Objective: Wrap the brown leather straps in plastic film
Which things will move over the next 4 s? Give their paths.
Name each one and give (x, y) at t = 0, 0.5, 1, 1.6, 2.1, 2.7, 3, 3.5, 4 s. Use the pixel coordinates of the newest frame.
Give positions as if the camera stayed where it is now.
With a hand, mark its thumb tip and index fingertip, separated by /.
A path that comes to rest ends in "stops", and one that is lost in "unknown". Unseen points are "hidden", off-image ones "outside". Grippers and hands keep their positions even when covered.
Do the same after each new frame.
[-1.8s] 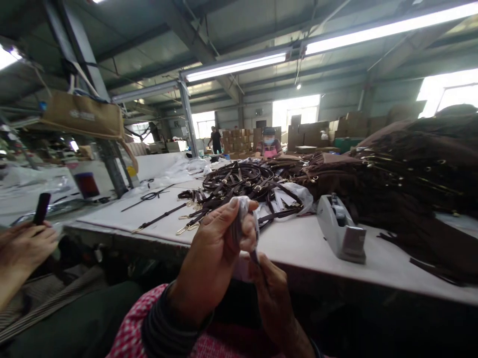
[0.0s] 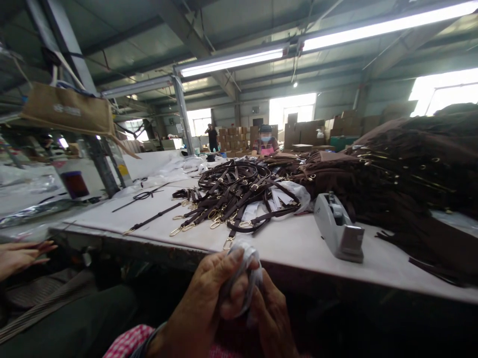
coiled strap in plastic film: (243, 271) (261, 221) (252, 244) (256, 245) (269, 242) (273, 233) stops
left hand: (245, 249)/(256, 275) (275, 235)/(270, 236) (259, 263)/(248, 257) (260, 253)/(248, 263) (266, 256)/(268, 249) (279, 250)/(275, 247) stops
right hand: (249, 285)/(240, 277) (259, 272)/(245, 303) (273, 243)/(271, 257) (276, 239)/(276, 245) (283, 245)/(270, 236) (286, 247)/(279, 239) (294, 247)/(297, 253) (295, 245)/(295, 247) (290, 246)/(291, 251)

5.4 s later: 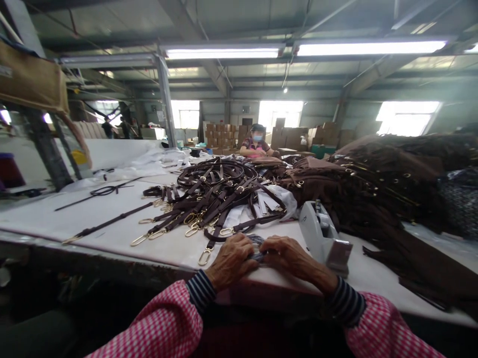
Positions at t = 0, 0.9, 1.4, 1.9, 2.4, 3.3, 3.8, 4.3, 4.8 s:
coiled strap in plastic film: (256, 249) (229, 231) (230, 232) (231, 235) (233, 235) (225, 259) (227, 259) (250, 262) (261, 252)
paper band strip: hidden hidden hidden (267, 210) (269, 237) (265, 240) (260, 274) (260, 268) (274, 264)
white paper strip: hidden hidden hidden hidden (273, 237) (268, 236) (296, 255) stops
left hand: (260, 262)/(254, 263) (224, 226)/(227, 229) (225, 228)/(228, 229) (225, 228)/(228, 230) (229, 229)/(231, 231) (212, 256)/(218, 239) (217, 256)/(223, 244) (245, 261)/(247, 257) (264, 244)/(261, 256)
right hand: (263, 257)/(262, 258) (262, 210)/(266, 207) (268, 208)/(271, 206) (271, 218)/(273, 219) (284, 243)/(280, 248) (283, 238)/(281, 247) (283, 291)/(298, 313) (267, 279)/(278, 297) (287, 274)/(283, 255)

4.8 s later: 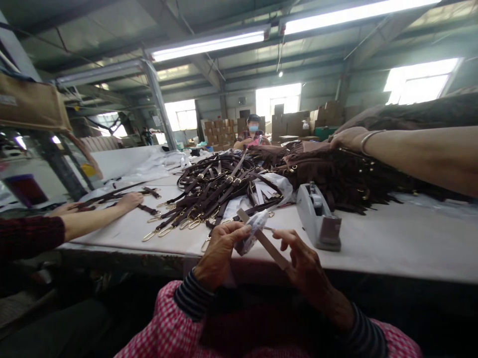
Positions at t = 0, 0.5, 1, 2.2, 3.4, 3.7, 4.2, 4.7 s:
coiled strap in plastic film: (251, 233) (261, 233) (260, 241) (258, 234) (258, 231) (252, 220) stops
piece of clear tape: hidden hidden hidden hidden hidden hidden (329, 213) (333, 227)
left hand: (252, 225)/(253, 237) (268, 245)/(264, 250) (262, 247)/(261, 242) (262, 242)/(262, 244) (262, 244)/(258, 247) (256, 222)/(257, 228) stops
right hand: (279, 250)/(273, 234) (272, 246)/(269, 253) (266, 243)/(266, 234) (264, 234)/(264, 241) (273, 253)/(264, 238) (341, 212)/(339, 213) (331, 211)/(331, 215) (329, 225)/(336, 234)

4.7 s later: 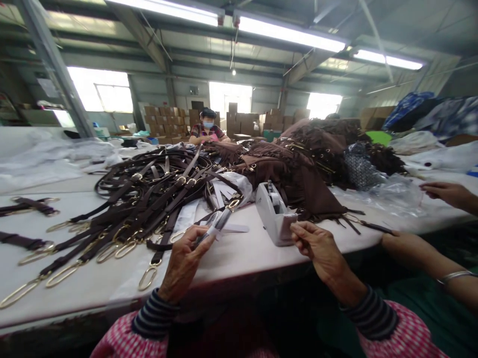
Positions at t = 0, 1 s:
coiled strap in plastic film: (211, 232) (219, 256)
piece of clear tape: (291, 226) (230, 260)
left hand: (214, 234)/(215, 238) (225, 260)/(227, 269)
right hand: (289, 225)/(293, 231) (230, 260)/(246, 276)

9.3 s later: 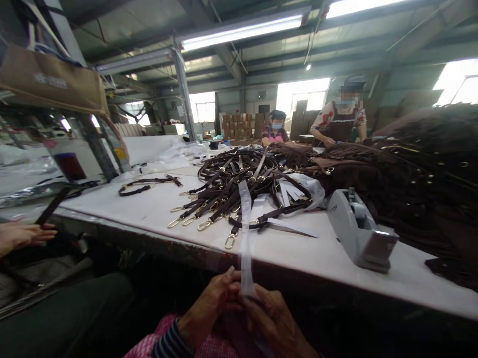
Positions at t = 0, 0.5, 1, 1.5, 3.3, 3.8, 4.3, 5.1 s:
plastic film sleeve: (246, 254) (224, 246) (231, 285) (270, 261) (228, 248) (237, 243) (241, 241) (272, 318)
brown leather strap with gold clasps: (255, 176) (255, 176) (255, 176) (255, 176) (255, 176) (255, 176) (256, 177) (264, 214)
left hand: (235, 270)/(249, 280) (252, 238)/(245, 233) (243, 234)/(242, 241) (265, 293)/(254, 275) (232, 243)/(235, 262) unknown
right hand: (243, 300)/(237, 310) (249, 318)/(257, 336) (263, 304)/(264, 262) (284, 243)/(278, 246) (287, 293)/(296, 315) (234, 190)/(237, 188) (244, 194)/(247, 200) (266, 236)/(270, 247)

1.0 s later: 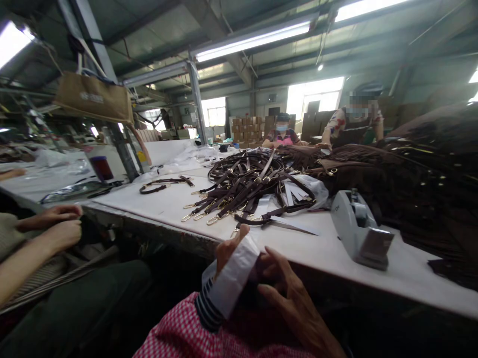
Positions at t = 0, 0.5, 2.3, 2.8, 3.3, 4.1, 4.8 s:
plastic film sleeve: (235, 271) (270, 252) (231, 233) (240, 234) (246, 234) (269, 297) (246, 285)
brown leather strap with gold clasps: (263, 177) (263, 177) (263, 177) (263, 177) (261, 177) (265, 209) (274, 203)
left hand: (247, 227)/(247, 234) (266, 280)/(257, 265) (235, 228)/(237, 245) unknown
right hand: (262, 288)/(266, 254) (282, 234)/(277, 238) (277, 267)/(285, 287) (241, 189)/(244, 187) (250, 193)/(253, 198) (266, 228)/(270, 239) (267, 212)/(275, 220)

